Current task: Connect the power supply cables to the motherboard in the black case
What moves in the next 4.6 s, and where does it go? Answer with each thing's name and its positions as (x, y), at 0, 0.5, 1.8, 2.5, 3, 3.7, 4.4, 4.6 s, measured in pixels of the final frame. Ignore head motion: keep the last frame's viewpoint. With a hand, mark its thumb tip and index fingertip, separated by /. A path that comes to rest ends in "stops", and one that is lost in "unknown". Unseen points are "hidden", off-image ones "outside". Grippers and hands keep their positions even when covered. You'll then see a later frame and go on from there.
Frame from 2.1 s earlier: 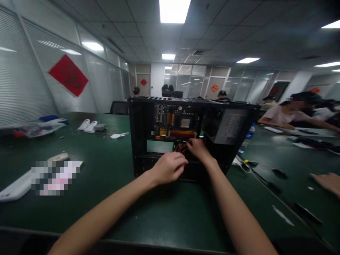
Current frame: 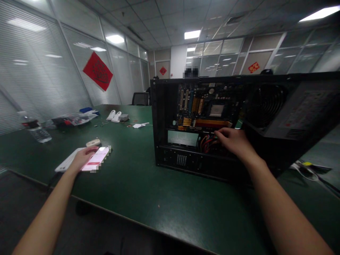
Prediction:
left hand: (96, 153)/(99, 150) (93, 156)/(99, 150) (88, 167)/(93, 155) (90, 164)/(92, 158) (97, 161)/(96, 156) (97, 158)/(97, 154) (92, 161)/(96, 154) (92, 160)/(96, 154)

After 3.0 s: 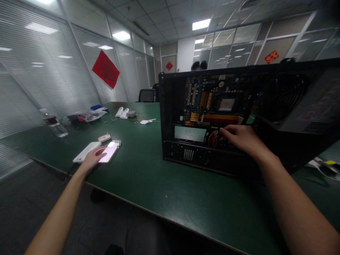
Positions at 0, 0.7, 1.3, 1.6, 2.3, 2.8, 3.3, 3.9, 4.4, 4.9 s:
left hand: (108, 153)/(107, 148) (108, 150)/(108, 146) (103, 153)/(106, 147) (103, 152)/(106, 147) (111, 148)/(110, 145) (114, 148)/(110, 145) (107, 149)/(108, 145) (107, 150)/(108, 146) (105, 153)/(105, 147) (100, 150)/(103, 155)

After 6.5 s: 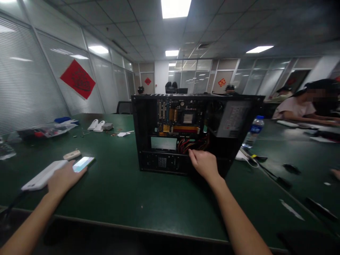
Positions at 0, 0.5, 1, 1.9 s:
black computer case: (192, 135) (192, 135) (184, 130) (176, 129)
right hand: (189, 152)/(193, 159) (189, 151)/(192, 158) (220, 147)/(238, 140) (222, 152)/(220, 154)

